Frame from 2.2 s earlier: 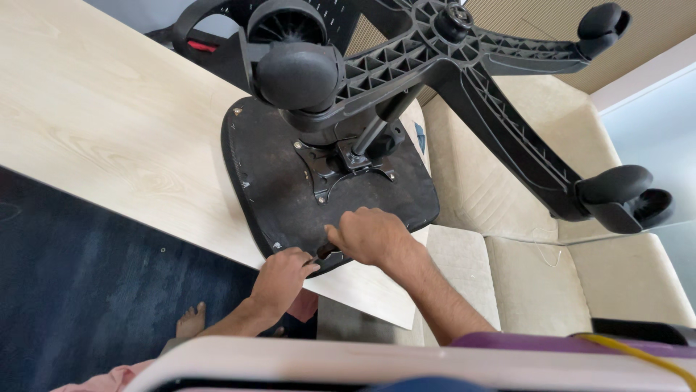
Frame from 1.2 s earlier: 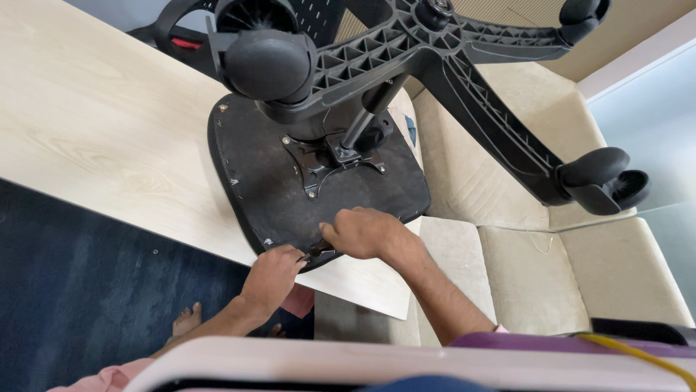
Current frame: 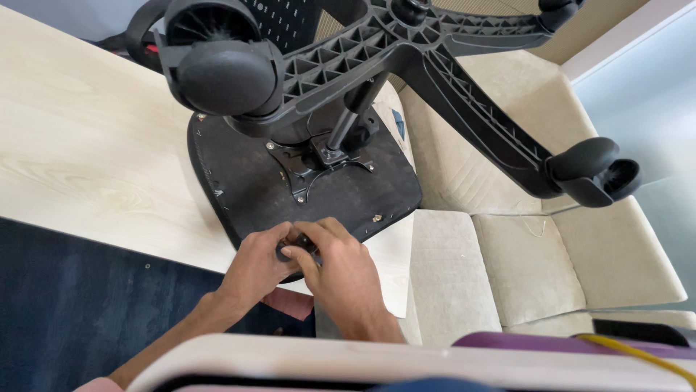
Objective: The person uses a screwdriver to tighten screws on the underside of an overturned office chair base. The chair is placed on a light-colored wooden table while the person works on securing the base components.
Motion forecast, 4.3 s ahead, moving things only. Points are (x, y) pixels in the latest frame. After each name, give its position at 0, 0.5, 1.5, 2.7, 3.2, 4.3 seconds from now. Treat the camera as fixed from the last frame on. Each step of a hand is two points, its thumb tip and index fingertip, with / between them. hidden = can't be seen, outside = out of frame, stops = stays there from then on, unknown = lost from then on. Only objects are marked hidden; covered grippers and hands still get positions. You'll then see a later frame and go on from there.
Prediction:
left hand: (307, 257)/(293, 245) (303, 270)/(295, 249) (311, 266)/(310, 240) (311, 268)/(306, 241) (306, 262)/(302, 242) (310, 257)/(303, 240)
right hand: (291, 250)/(298, 233) (299, 257)/(308, 240) (306, 246)/(304, 238) (314, 254)/(300, 240) (312, 257)/(291, 235) (296, 256)/(312, 244)

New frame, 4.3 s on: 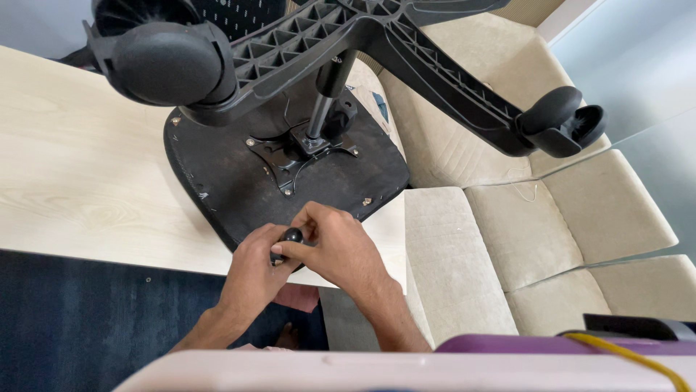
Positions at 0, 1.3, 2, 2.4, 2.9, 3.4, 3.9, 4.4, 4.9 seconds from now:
left hand: (303, 254)/(294, 238) (304, 253)/(302, 237) (309, 252)/(301, 235) (302, 258)/(297, 242) (297, 263)/(291, 263) (293, 265)/(282, 267) (287, 266)/(283, 267) (289, 269)/(281, 269) (278, 266)/(283, 265)
right hand: (287, 255)/(304, 240) (294, 241)/(290, 214) (298, 243)/(311, 230) (302, 240)/(307, 221) (315, 242)/(301, 222) (289, 240)/(319, 243) (301, 250)/(305, 227) (295, 242)/(334, 248) (289, 252)/(293, 220)

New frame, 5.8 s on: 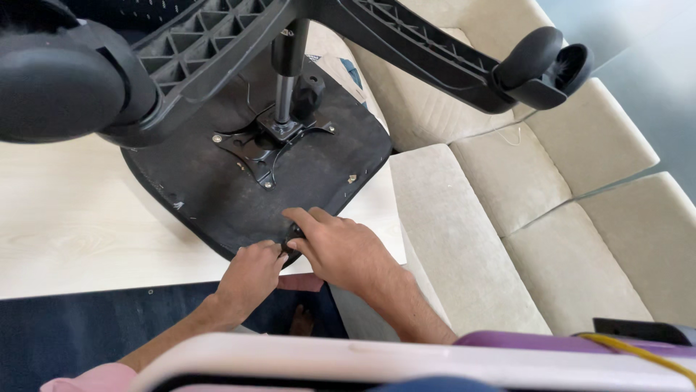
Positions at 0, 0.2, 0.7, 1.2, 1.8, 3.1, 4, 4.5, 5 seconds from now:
right hand: (291, 244)/(292, 215) (302, 244)/(294, 224) (278, 230)/(303, 215) (288, 237)/(318, 237) (287, 228)/(331, 240) (306, 241)/(294, 229) (304, 242)/(289, 218) (281, 229)/(325, 240) (324, 243)/(288, 226)

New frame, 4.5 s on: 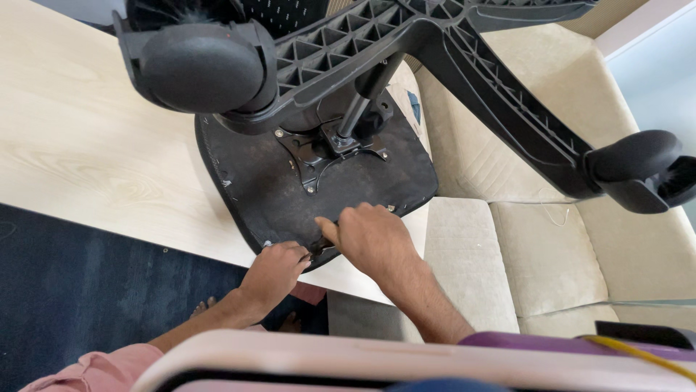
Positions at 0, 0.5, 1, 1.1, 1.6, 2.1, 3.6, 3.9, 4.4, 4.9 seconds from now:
right hand: (320, 226)/(357, 250) (357, 251)/(329, 226) (328, 245)/(340, 237) (327, 242)/(344, 239) (322, 248)/(338, 229) (329, 240)/(357, 246) (354, 248)/(341, 234) (337, 249)/(360, 252) (317, 228)/(355, 255) (353, 241)/(336, 223)

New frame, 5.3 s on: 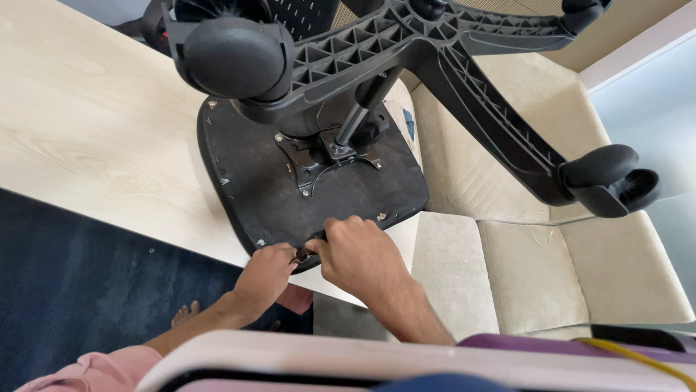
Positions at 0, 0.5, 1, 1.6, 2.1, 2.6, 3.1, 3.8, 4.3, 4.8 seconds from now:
right hand: (315, 243)/(339, 254) (329, 239)/(316, 229) (348, 249)/(339, 237) (304, 234)/(341, 256) (327, 254)/(320, 235) (308, 239)/(343, 256) (306, 254)/(318, 219) (317, 235)/(336, 239) (343, 249)/(322, 236) (329, 250)/(329, 241)

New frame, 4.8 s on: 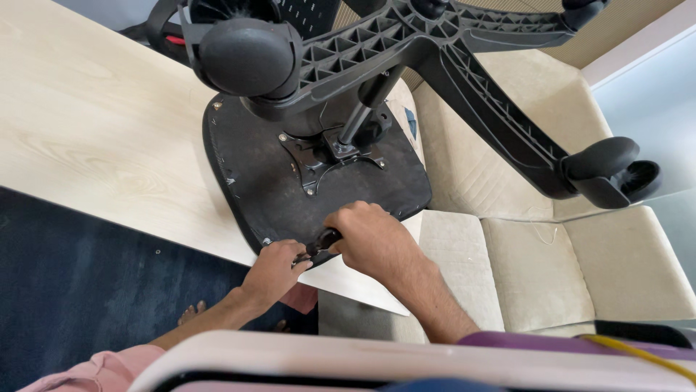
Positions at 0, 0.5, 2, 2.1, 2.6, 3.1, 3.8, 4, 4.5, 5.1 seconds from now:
black-handled screwdriver: (321, 243) (312, 243) (315, 248) (317, 244) (317, 249) (302, 258) (318, 253) (320, 251) (316, 249) (312, 252)
right hand: (340, 245)/(339, 237) (310, 218)/(347, 239) (331, 245)/(310, 234) (320, 246)/(337, 240) (320, 251)/(328, 226) (304, 251)/(327, 254) (338, 261)/(334, 240) (329, 252)/(341, 243) (318, 249)/(333, 229) (311, 235)/(345, 252)

